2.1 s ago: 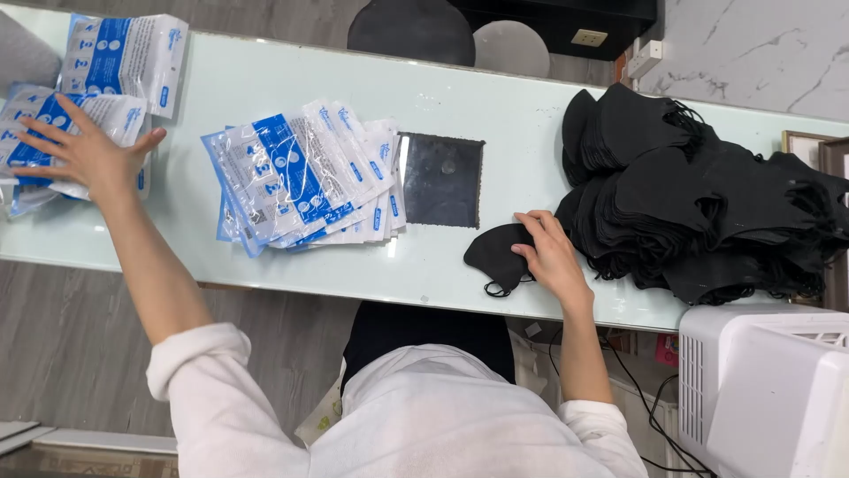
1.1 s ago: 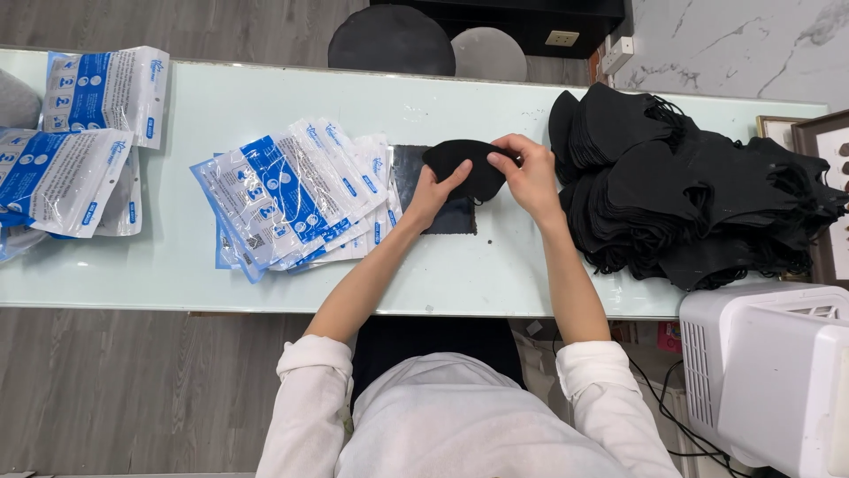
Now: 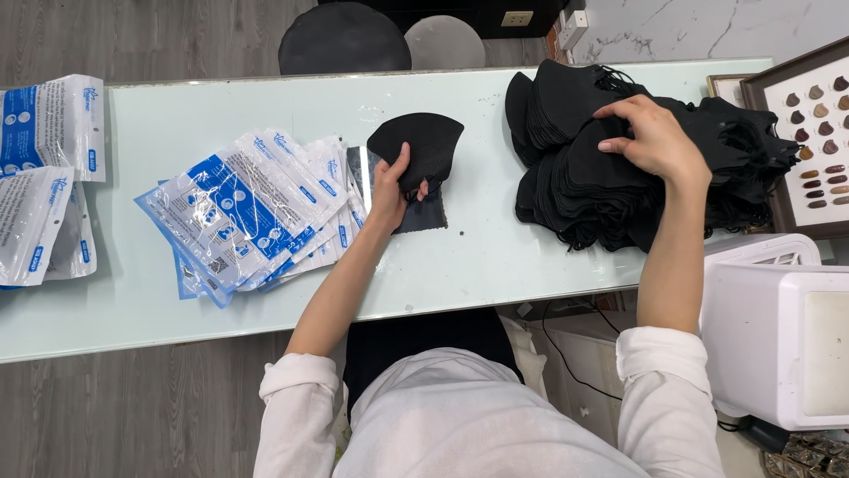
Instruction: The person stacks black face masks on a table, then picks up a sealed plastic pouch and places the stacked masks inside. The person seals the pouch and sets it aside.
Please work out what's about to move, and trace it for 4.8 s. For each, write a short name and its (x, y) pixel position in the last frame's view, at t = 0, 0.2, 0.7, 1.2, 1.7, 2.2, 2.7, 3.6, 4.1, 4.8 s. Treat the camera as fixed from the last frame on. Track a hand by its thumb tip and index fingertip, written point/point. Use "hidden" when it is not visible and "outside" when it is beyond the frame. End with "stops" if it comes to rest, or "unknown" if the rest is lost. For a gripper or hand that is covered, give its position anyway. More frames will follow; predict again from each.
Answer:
bunch of black face masks: (417, 146) (416, 146) (416, 145) (414, 149) (424, 154) (421, 152) (421, 150) (393, 139) stops
stack of black face masks: (604, 173) (604, 173) (604, 173) (604, 173) (601, 171) (599, 169) (597, 171) (484, 162) (484, 174) (480, 179)
black face mask: (608, 150) (605, 150) (601, 141) (423, 146) (424, 154) (421, 152) (421, 150) (393, 139) stops
left hand: (410, 143)/(410, 173) (409, 143)/(411, 171) (401, 141)/(426, 161) (379, 142)/(415, 130) (429, 153)/(427, 173) (425, 151)/(428, 166) (426, 151)/(426, 166) (395, 141)/(397, 160) (402, 145)/(402, 132) (399, 145)/(405, 137)
right hand: (604, 147)/(595, 118) (606, 143)/(608, 112) (636, 121)/(641, 112) (458, 123)/(457, 116) (536, 117)/(538, 91) (589, 162)/(621, 119) (590, 163)/(637, 122) (483, 146)/(493, 112) (485, 161)/(477, 131) (487, 163)/(494, 139)

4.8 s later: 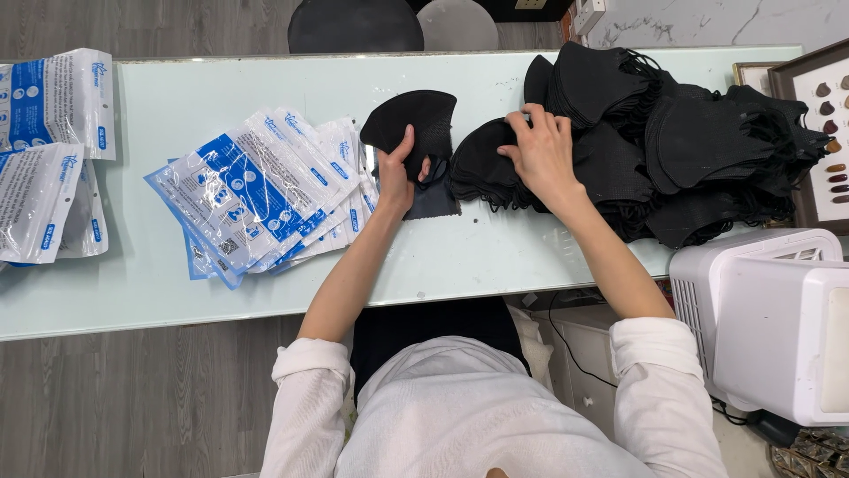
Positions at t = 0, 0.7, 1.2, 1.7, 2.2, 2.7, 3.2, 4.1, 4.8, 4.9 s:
black face mask: (490, 151) (427, 130) (410, 122) (402, 115) (401, 114) (402, 115) (403, 114) hidden hidden hidden
black face mask: hidden hidden hidden (495, 152) (495, 152) (495, 152) (494, 151) (419, 125) stops
left hand: (411, 127)/(417, 120) (356, 130)/(416, 101) (438, 138)/(432, 130) (416, 125)/(406, 106) (414, 126)/(399, 104) (416, 125)/(404, 106) (418, 125)/(406, 106) (348, 136)/(407, 103) (423, 125)/(423, 112) (420, 125)/(416, 109)
right hand: (502, 148)/(510, 123) (456, 105)/(458, 100) (432, 92)/(429, 68) (508, 134)/(501, 110) (504, 147)/(496, 121) (503, 148)/(494, 121) (504, 151)/(513, 126) (462, 101)/(470, 101) (443, 98)/(443, 80) (467, 86)/(464, 69)

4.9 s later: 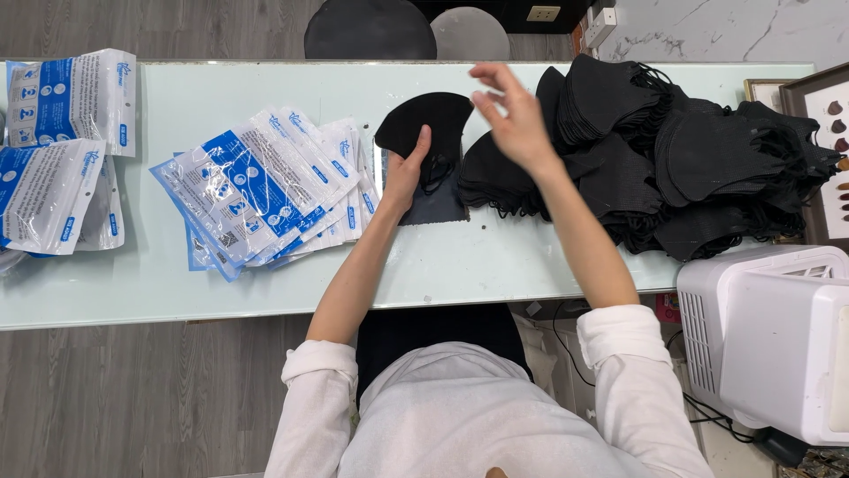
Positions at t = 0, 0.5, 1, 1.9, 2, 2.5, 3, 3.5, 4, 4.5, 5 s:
bunch of black face masks: (423, 125) (412, 118) (405, 116) (428, 128) (428, 130) (422, 123) (419, 123) (413, 120) (412, 114) (423, 123) (426, 129)
black face mask: (423, 125) (412, 118) (405, 116) hidden hidden hidden hidden hidden hidden hidden hidden
black face mask: hidden (498, 156) (506, 152) (430, 128) (428, 130) (422, 123) (419, 123) (413, 120) (412, 114) hidden hidden
black face mask: hidden hidden hidden hidden hidden (503, 160) (503, 160) (503, 161) (507, 155) (430, 129) (427, 129)
left hand: (426, 129)/(423, 114) (410, 128)/(414, 108) (401, 127)/(413, 109) (446, 143)/(446, 138) (450, 148)/(447, 137) (444, 141)/(439, 134) (437, 138)/(427, 112) (430, 139)/(414, 111) (396, 131)/(433, 124) (366, 130)/(442, 116) (453, 156)/(445, 142)
right hand: (473, 93)/(470, 76) (511, 146)/(506, 124) (530, 135)/(531, 123) (455, 108)/(457, 94) (449, 112)/(453, 93) (504, 97)/(503, 89) (510, 154)/(514, 133) (507, 156)/(516, 135) (527, 125)/(527, 124) (456, 103)/(458, 100) (447, 106)/(455, 79)

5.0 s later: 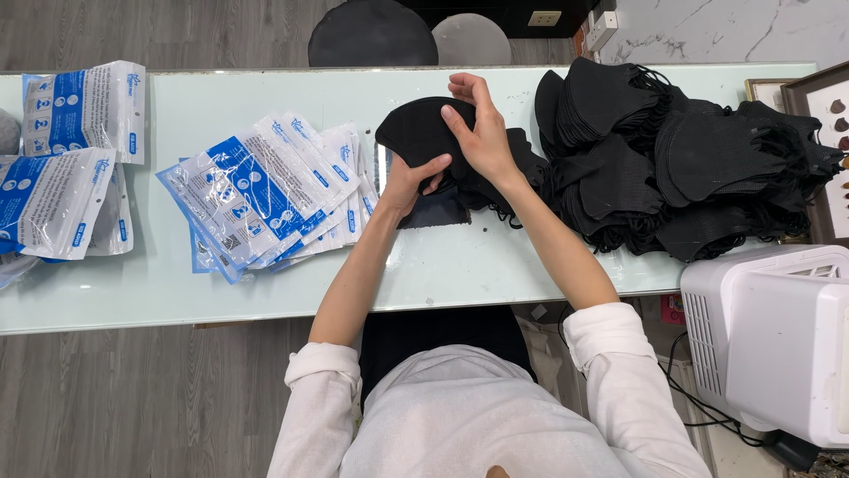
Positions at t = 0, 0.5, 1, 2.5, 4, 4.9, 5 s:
bunch of black face masks: (423, 130) (422, 127) (417, 129) (411, 116) stops
black face mask: hidden (499, 163) (499, 163) (467, 146) (409, 121) stops
left hand: (450, 156)/(442, 143) (441, 146)/(430, 141) (430, 144)/(420, 122) (371, 134)/(419, 112) (432, 148)/(421, 125) (431, 141)/(418, 117) (428, 139)/(417, 116)
right hand: (443, 107)/(451, 81) (493, 115)/(496, 86) (510, 162)/(510, 128) (494, 128)/(503, 114) (507, 146)/(506, 118) (508, 145)/(509, 135) (510, 143)/(510, 135)

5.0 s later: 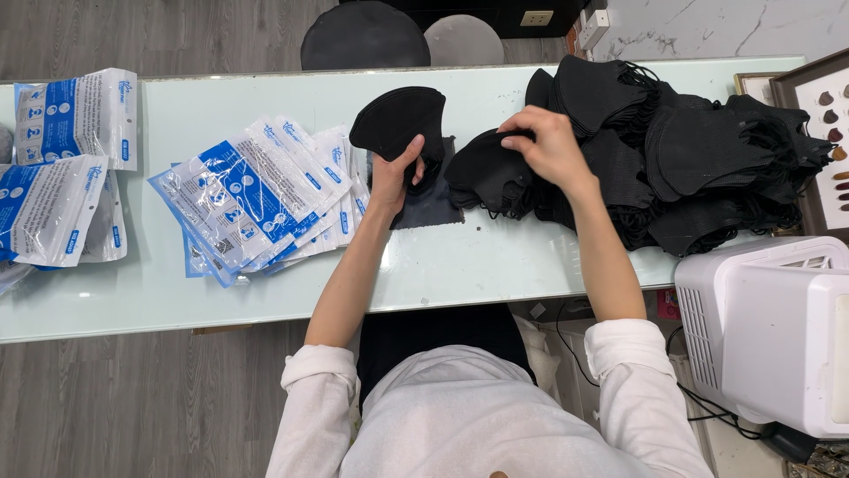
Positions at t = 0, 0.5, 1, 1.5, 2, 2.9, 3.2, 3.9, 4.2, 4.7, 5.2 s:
bunch of black face masks: (399, 121) (408, 114) (419, 133) (416, 133) (410, 127) (404, 125) (405, 124) (416, 128) (418, 133) (417, 134) (407, 126)
black face mask: (488, 159) (426, 142) (420, 136) (416, 133) (410, 127) (404, 125) (405, 125) hidden hidden hidden hidden
black face mask: hidden hidden hidden hidden (491, 163) (487, 165) (481, 157) (420, 134) (418, 133) (417, 134) (407, 126)
left hand: (421, 139)/(409, 117) (402, 139)/(427, 132) (416, 136)/(436, 139) (442, 158)/(438, 163) (432, 150)/(423, 124) (424, 146)/(412, 124) (422, 144)/(412, 124) (376, 132)/(444, 147) (434, 153)/(433, 143) (442, 158)/(441, 151) (428, 146)/(418, 120)
right hand: (502, 142)/(501, 134) (451, 121)/(453, 110) (444, 115)/(442, 94) (431, 116)/(431, 85) (500, 139)/(497, 104) (513, 146)/(512, 141) (517, 136)/(521, 125) (461, 114)/(463, 108) (445, 116)/(450, 87) (445, 118)/(451, 83) (504, 150)/(506, 106)

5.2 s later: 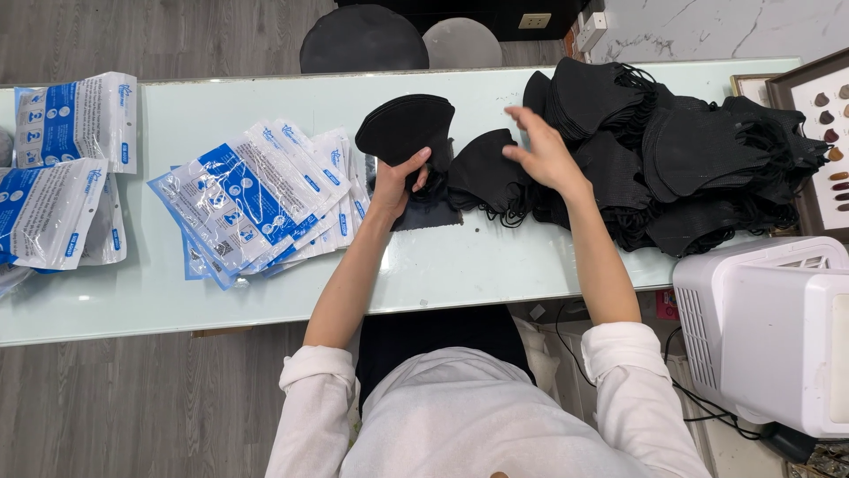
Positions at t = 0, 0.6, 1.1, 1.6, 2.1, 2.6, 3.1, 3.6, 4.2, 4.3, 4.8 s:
black face mask: (488, 163) (488, 165) (487, 164) (487, 149) (420, 135) (414, 135) (408, 130) stops
left hand: (427, 147)/(418, 121) (426, 148)/(412, 122) (426, 147)/(411, 121) (381, 133)/(421, 130) (361, 139)/(443, 136) (443, 166)/(440, 160) (434, 153)/(433, 155) (427, 155)/(423, 133) (425, 155)/(413, 128) stops
right hand: (503, 151)/(505, 107) (503, 168)/(503, 144) (506, 167)/(513, 148) (512, 126)/(522, 116) (448, 113)/(454, 108) (431, 121)/(437, 91) (467, 121)/(467, 95) (491, 155)/(489, 128) (496, 154)/(493, 131) (494, 154)/(494, 132) (495, 151)/(500, 142)

